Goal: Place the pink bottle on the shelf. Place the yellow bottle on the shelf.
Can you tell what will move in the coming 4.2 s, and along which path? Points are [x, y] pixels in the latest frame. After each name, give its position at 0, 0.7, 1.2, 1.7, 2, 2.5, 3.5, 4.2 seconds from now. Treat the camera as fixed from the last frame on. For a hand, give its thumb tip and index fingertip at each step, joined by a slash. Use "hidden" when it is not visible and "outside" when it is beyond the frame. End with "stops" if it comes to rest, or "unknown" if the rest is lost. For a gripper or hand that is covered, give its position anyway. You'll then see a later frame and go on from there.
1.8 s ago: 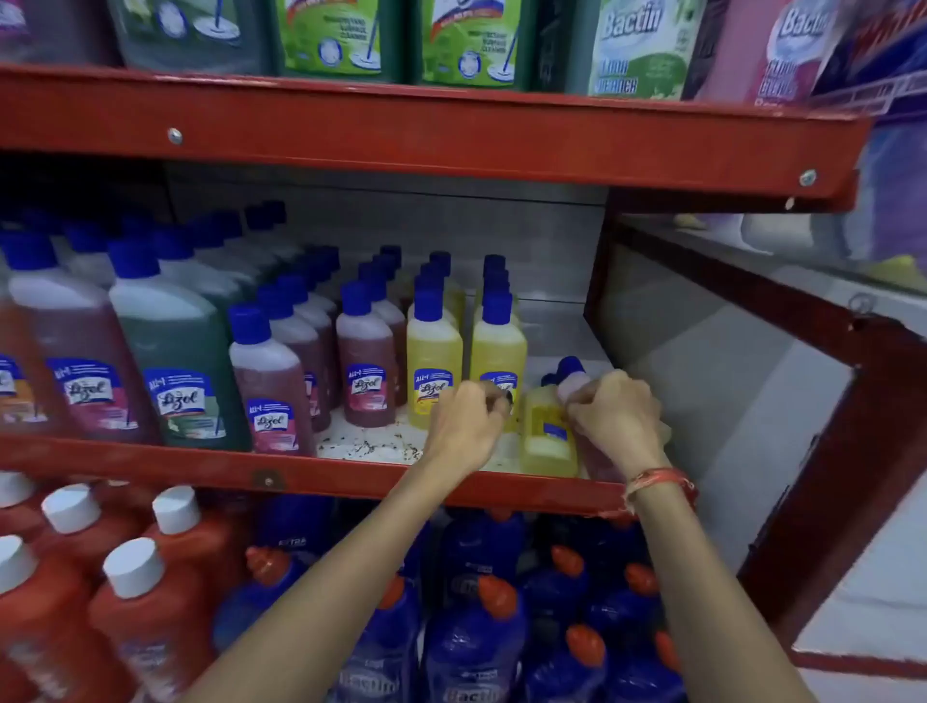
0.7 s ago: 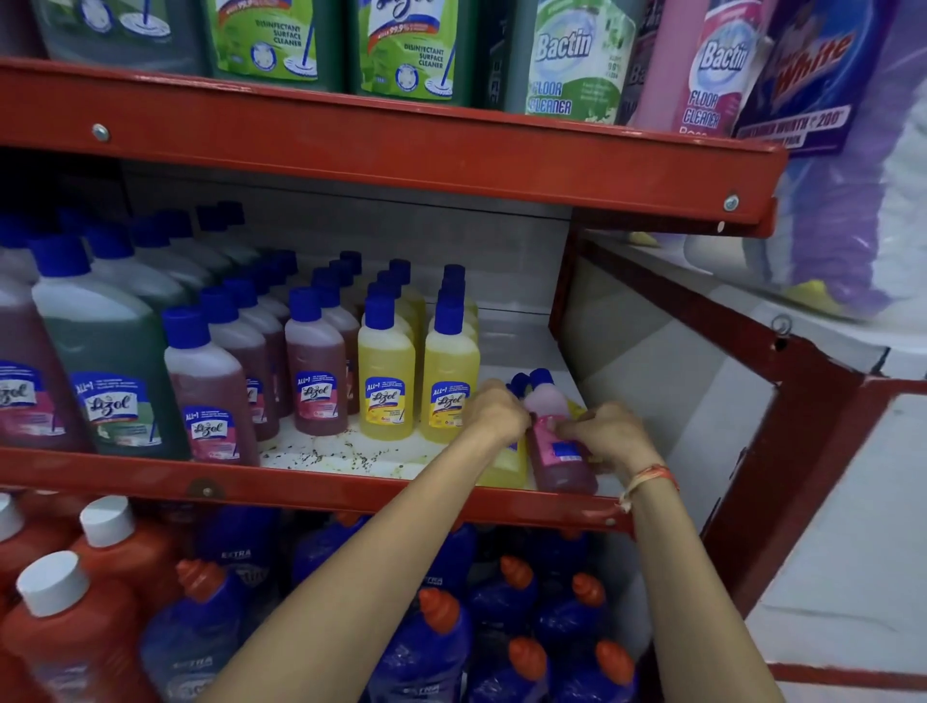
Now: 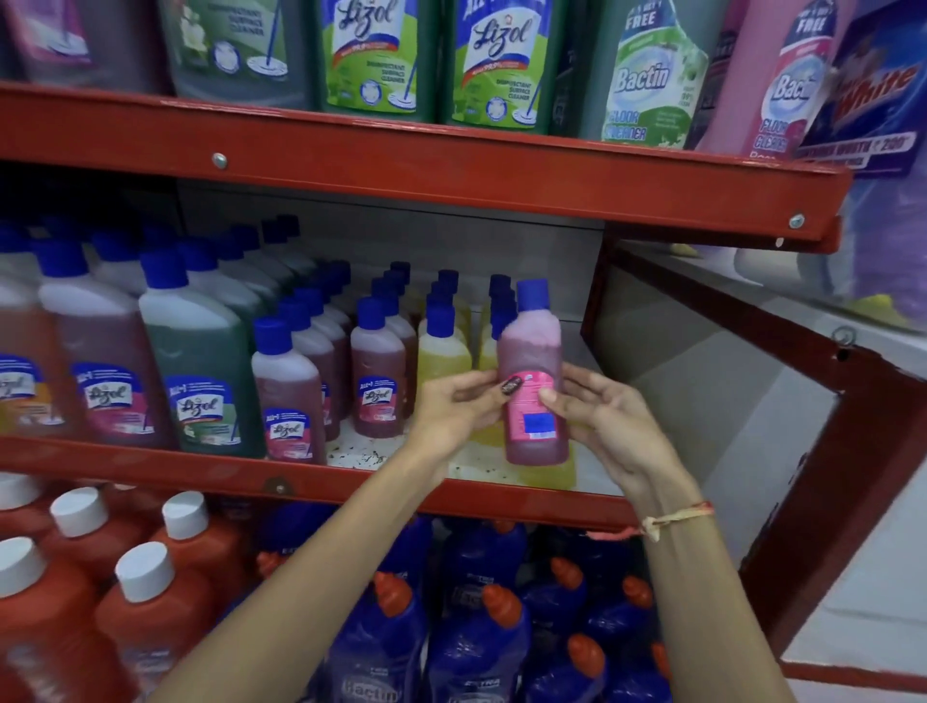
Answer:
small pink Lizol bottle: [533, 383] [417, 403] [412, 398] [406, 402] [396, 403] [375, 407] stops
small yellow Lizol bottle: [547, 473] [547, 473] [547, 473] [547, 473] [547, 473] [547, 473] [557, 422] [488, 415]
left hand: [512, 392]/[501, 375] [395, 425]/[380, 389] [429, 454]/[398, 393] [384, 445]/[390, 407] [378, 447]/[369, 404] [346, 456]/[335, 409] [549, 447]/[531, 422] [487, 460]/[464, 426]
right hand: [541, 399]/[548, 366] [424, 415]/[434, 393] [425, 399]/[428, 403] [409, 419]/[418, 368] [375, 417]/[410, 390] [366, 423]/[401, 392] [561, 432]/[572, 434] [474, 422]/[506, 410]

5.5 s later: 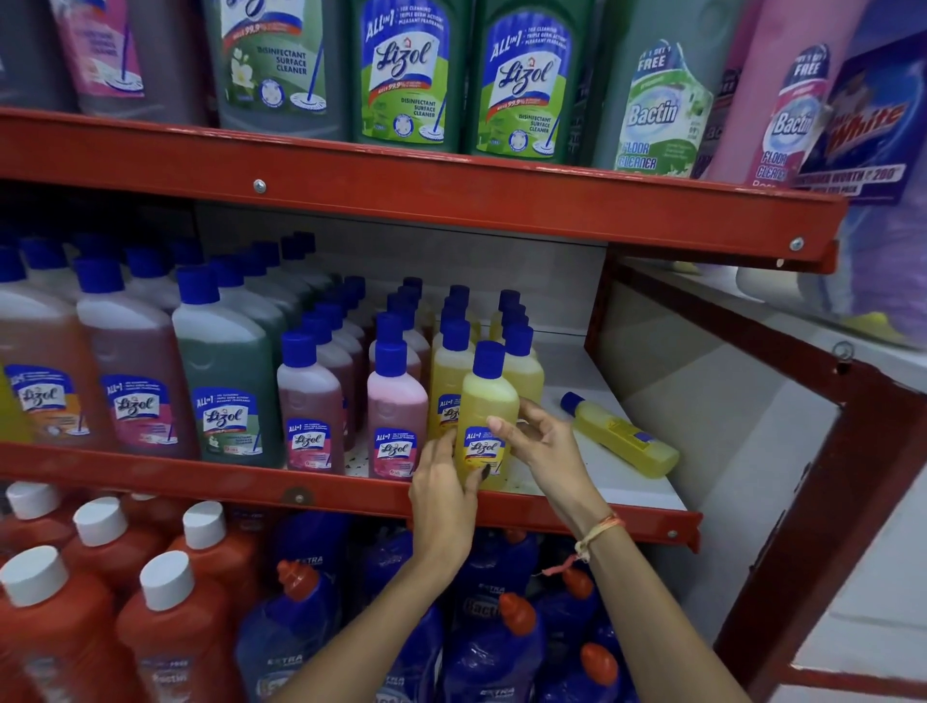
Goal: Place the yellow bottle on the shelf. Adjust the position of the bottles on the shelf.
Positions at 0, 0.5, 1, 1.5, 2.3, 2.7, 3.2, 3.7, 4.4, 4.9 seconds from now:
small pink Lizol bottle: [395, 417] [395, 417] [395, 417] [395, 417] [395, 417] [395, 417] [395, 417] [395, 417] [378, 415] [376, 413]
small yellow Lizol bottle: [623, 436] [623, 436] [614, 450] [590, 426] [586, 427] [576, 432] [570, 434] stops
left hand: [485, 469]/[461, 423] [556, 447]/[556, 423] [563, 454]/[563, 446] [564, 419]/[555, 405] [543, 440]/[547, 415] [537, 456]/[534, 421] [532, 491]/[540, 440] [361, 492]/[359, 433] [364, 485]/[351, 426] [397, 476]/[404, 423]
right hand: [490, 422]/[488, 402] [604, 394]/[595, 397] [593, 445]/[630, 448] [584, 434]/[597, 414] [552, 410]/[605, 400] [571, 433]/[565, 408] [563, 404]/[584, 374] [424, 481]/[426, 439] [398, 475]/[394, 442] [485, 466]/[499, 431]

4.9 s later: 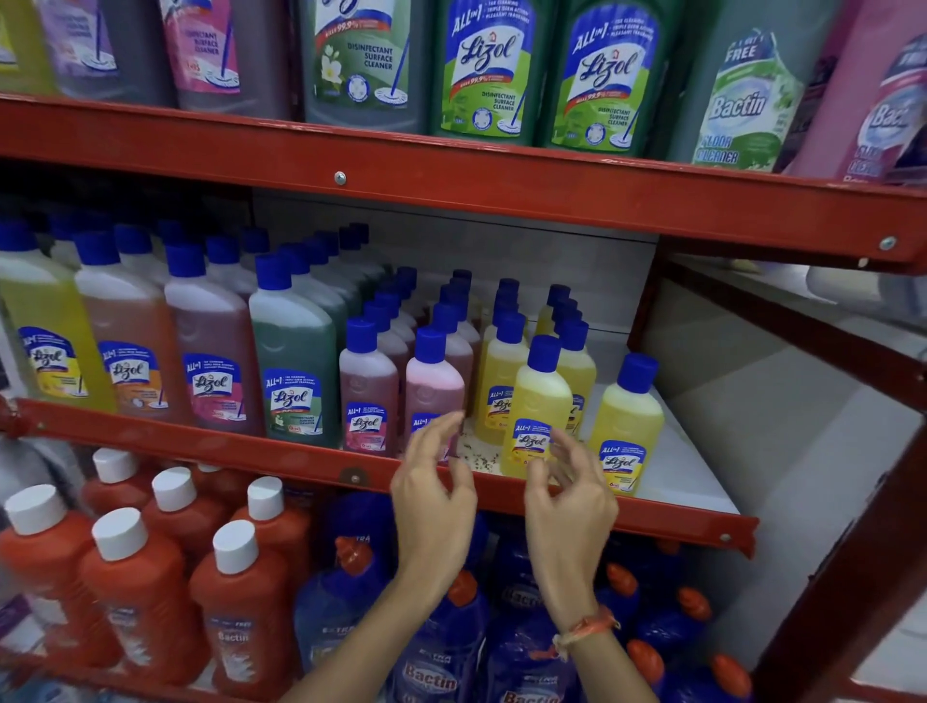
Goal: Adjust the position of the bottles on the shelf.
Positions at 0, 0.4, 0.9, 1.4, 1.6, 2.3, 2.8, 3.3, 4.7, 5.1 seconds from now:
small yellow Lizol bottle: [537, 412] [526, 412] [500, 409] stops
small yellow Lizol bottle: [624, 429] [624, 429] [624, 429] [624, 429] [625, 429] [568, 421] stops
left hand: [456, 462]/[464, 411] [498, 459]/[510, 423] [473, 466]/[467, 423] [538, 487]/[538, 434] [582, 474]/[583, 425] [544, 473]/[537, 426] [524, 478]/[532, 434] [342, 455]/[341, 400] [149, 434]/[171, 388] [121, 428]/[156, 387]
right hand: [541, 457]/[554, 424] [540, 464]/[548, 436] [523, 464]/[526, 433] [646, 471]/[651, 433] [643, 473]/[643, 446] [601, 471]/[584, 441] [603, 463]/[609, 426] [381, 455]/[397, 413] [205, 444]/[244, 396] [208, 443]/[235, 395]

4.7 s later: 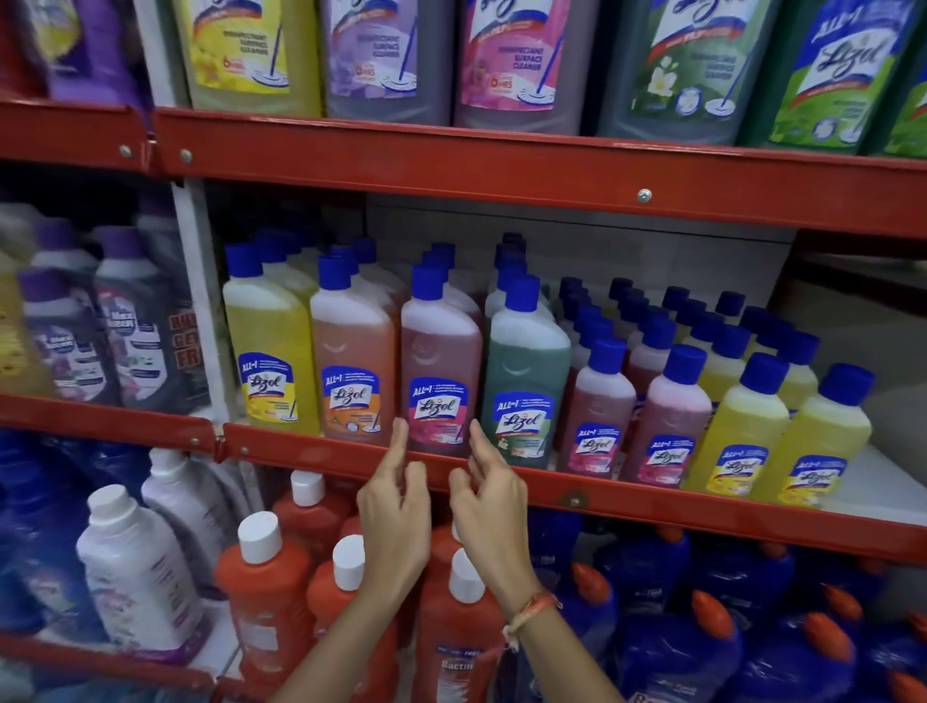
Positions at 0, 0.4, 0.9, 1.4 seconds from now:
left hand: [412, 464]/[406, 414] [389, 460]/[395, 413] [311, 429]/[319, 389] [233, 398]/[234, 361]
right hand: [456, 472]/[469, 419] [457, 471]/[463, 419] [364, 462]/[381, 411] [284, 466]/[307, 402]

